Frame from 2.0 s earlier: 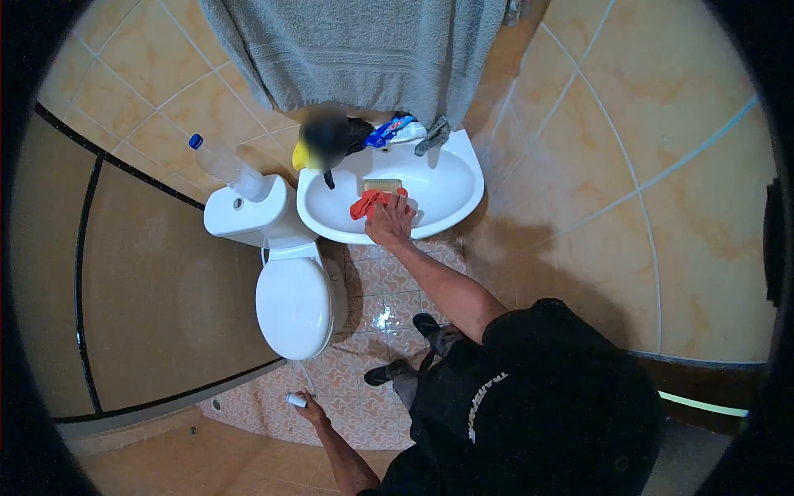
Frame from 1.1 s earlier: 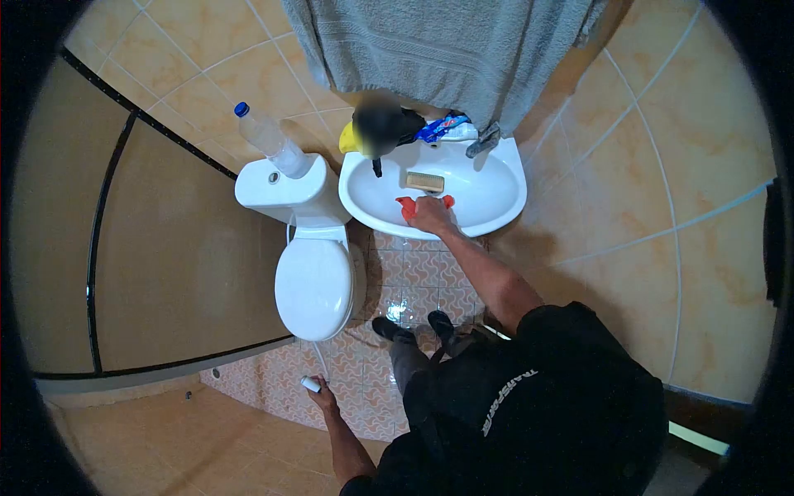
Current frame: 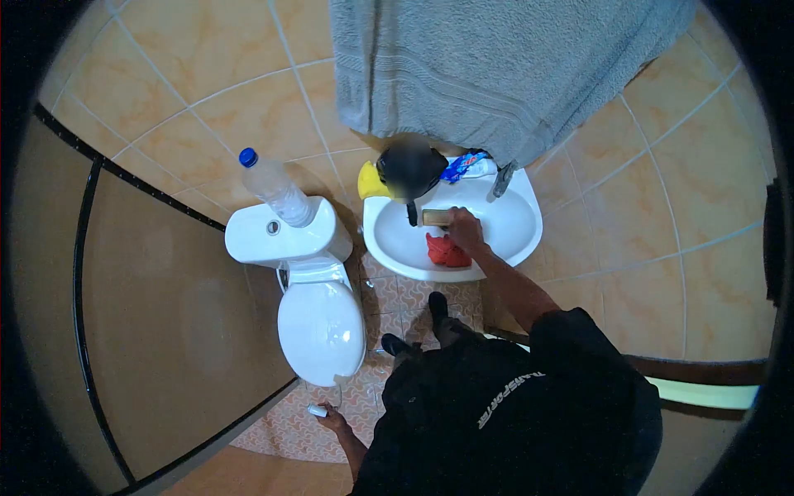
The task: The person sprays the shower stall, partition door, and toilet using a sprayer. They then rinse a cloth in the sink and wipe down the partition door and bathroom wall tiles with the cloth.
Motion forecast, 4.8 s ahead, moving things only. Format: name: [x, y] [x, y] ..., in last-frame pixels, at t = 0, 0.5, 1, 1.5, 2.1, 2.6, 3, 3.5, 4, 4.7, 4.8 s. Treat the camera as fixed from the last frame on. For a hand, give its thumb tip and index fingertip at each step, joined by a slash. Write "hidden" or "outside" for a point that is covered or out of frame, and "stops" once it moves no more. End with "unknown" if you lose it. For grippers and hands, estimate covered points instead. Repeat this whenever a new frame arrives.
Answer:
wooden scrub brush: [438, 217] [437, 217] [527, 190] [523, 176] stops
white handheld bidet sprayer: [318, 410] [339, 408] [322, 403] [275, 411] [331, 291] [268, 324] [265, 395] [260, 394] [230, 336] [216, 241] [216, 234]
left hand: [325, 401]/[321, 402] [344, 399]/[340, 400] [328, 394]/[320, 395] [282, 402]/[269, 402] [340, 292]/[331, 285] [281, 321]/[267, 323] [272, 389]/[262, 390] [264, 386]/[257, 389] [232, 327]/[232, 329] [210, 236]/[213, 239] [210, 231]/[212, 234]
right hand: [449, 226]/[450, 215] [451, 220]/[446, 207] [522, 206]/[533, 193] [514, 200]/[522, 194] [435, 252]/[439, 240] [428, 259]/[431, 236] [371, 293]/[357, 283] [278, 282]/[258, 269] [234, 254]/[218, 233] [228, 252]/[216, 229] unknown

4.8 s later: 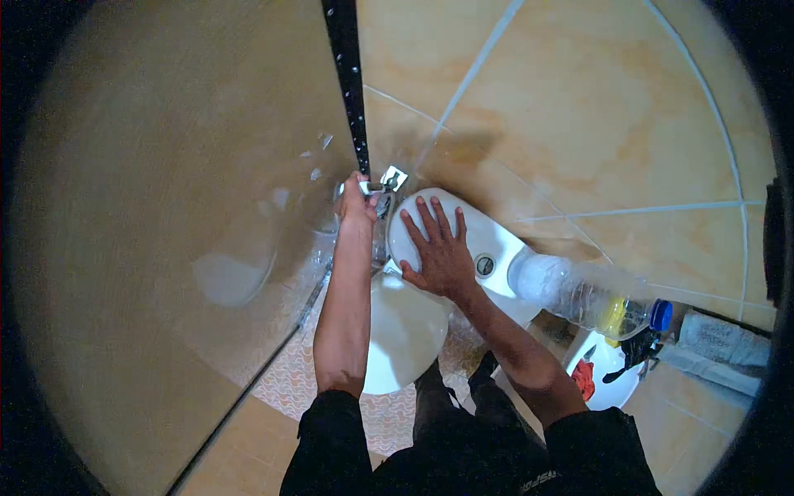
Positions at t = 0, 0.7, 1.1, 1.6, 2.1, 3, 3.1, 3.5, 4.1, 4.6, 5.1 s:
red cloth: [583, 378] [583, 378] [583, 378] [583, 378] [583, 378] [583, 378] [586, 378] [589, 374] [609, 366] [610, 374] [596, 357]
white handheld bidet sprayer: [370, 187] [382, 186] [389, 187] stops
left hand: [360, 174]/[360, 179] [369, 174]/[369, 178] [383, 170]/[386, 175] [360, 177]/[370, 197] [345, 377]/[347, 372] [607, 403]/[613, 384] [597, 400]/[606, 378] [604, 387]/[604, 374] [631, 367]/[625, 365] [632, 368]/[625, 371] [626, 376]/[619, 376]

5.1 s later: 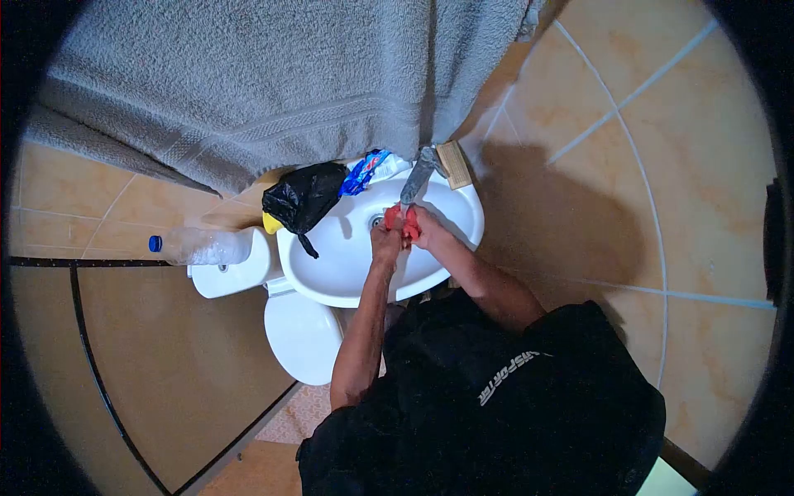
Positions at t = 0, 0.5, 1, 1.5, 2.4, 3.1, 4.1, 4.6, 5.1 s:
red cloth: [402, 222] [401, 218] [398, 219] [416, 219] [424, 218] [416, 221] [396, 215] [410, 222] [409, 222]
left hand: [404, 215]/[406, 220] [408, 215]/[398, 208] [400, 222]/[390, 213] [408, 221]/[409, 218] [405, 210]/[394, 203] [390, 200]/[400, 208] [396, 229]/[373, 217] [393, 240]/[380, 224] [408, 236]/[390, 214]

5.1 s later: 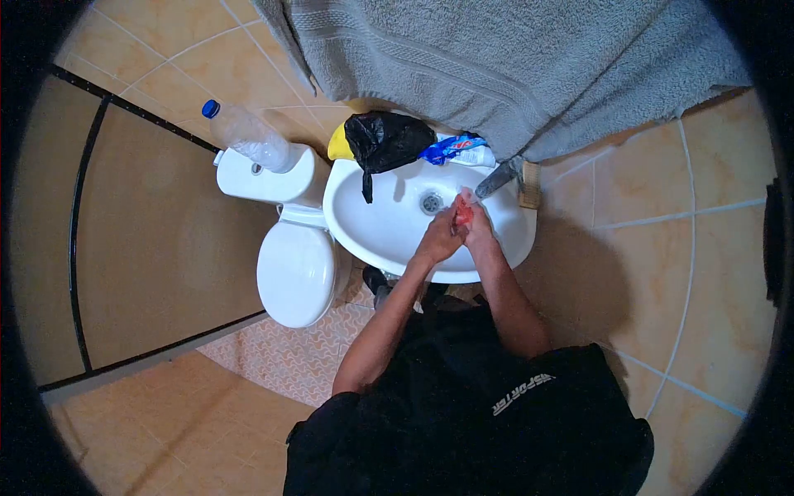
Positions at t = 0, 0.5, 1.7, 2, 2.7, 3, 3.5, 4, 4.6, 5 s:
red cloth: [463, 215] [467, 214] [466, 212] [472, 215] [462, 218] [467, 216] [469, 198] [462, 212] [466, 198] [464, 206]
left hand: [465, 226]/[456, 198] [463, 218]/[461, 196] [305, 344]/[306, 339] [331, 396]/[332, 392] [348, 431]/[350, 428] [350, 434]/[352, 429] [363, 433]/[364, 429] [357, 430]/[358, 425] stops
right hand: [465, 194]/[463, 196] [473, 196]/[464, 197] [470, 204]/[468, 200] [473, 198]/[473, 197] [459, 216]/[460, 213] [466, 204]/[465, 203] [468, 190]/[468, 192] [467, 194]/[464, 198] [471, 187]/[465, 189] [465, 190]/[461, 198]

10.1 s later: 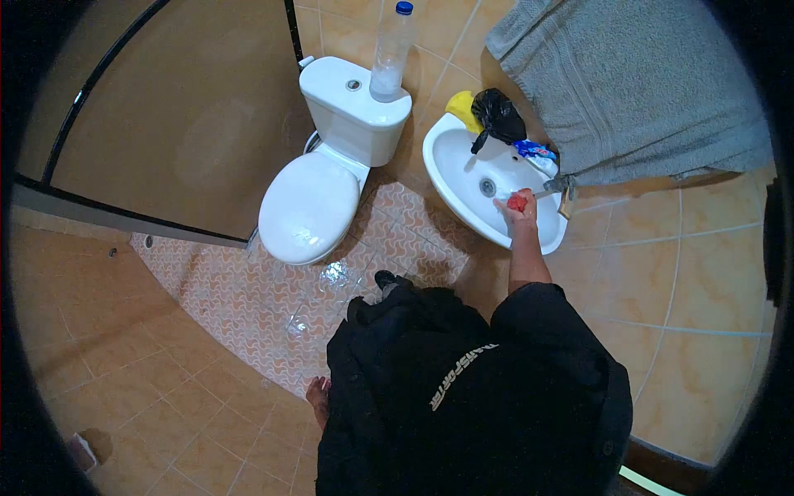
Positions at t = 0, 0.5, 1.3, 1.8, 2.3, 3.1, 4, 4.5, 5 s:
red cloth: [517, 202] [522, 200] [516, 197] [519, 195] [519, 200] [532, 157] [493, 198] [555, 213] [559, 201]
left hand: [320, 395]/[323, 391] [314, 377]/[316, 374] [310, 376]/[311, 372] [308, 372]/[311, 369] [306, 372]/[308, 366] [307, 374]/[308, 371] [306, 368]/[308, 365] [296, 370]/[299, 365] [308, 365]/[311, 359]
right hand: [516, 193]/[522, 191] [524, 188]/[523, 191] [528, 186]/[523, 186] [529, 186]/[527, 187] [526, 191]/[524, 194] [519, 150]/[526, 151] [499, 178]/[496, 182] [564, 192]/[569, 199] [560, 180]/[559, 184]

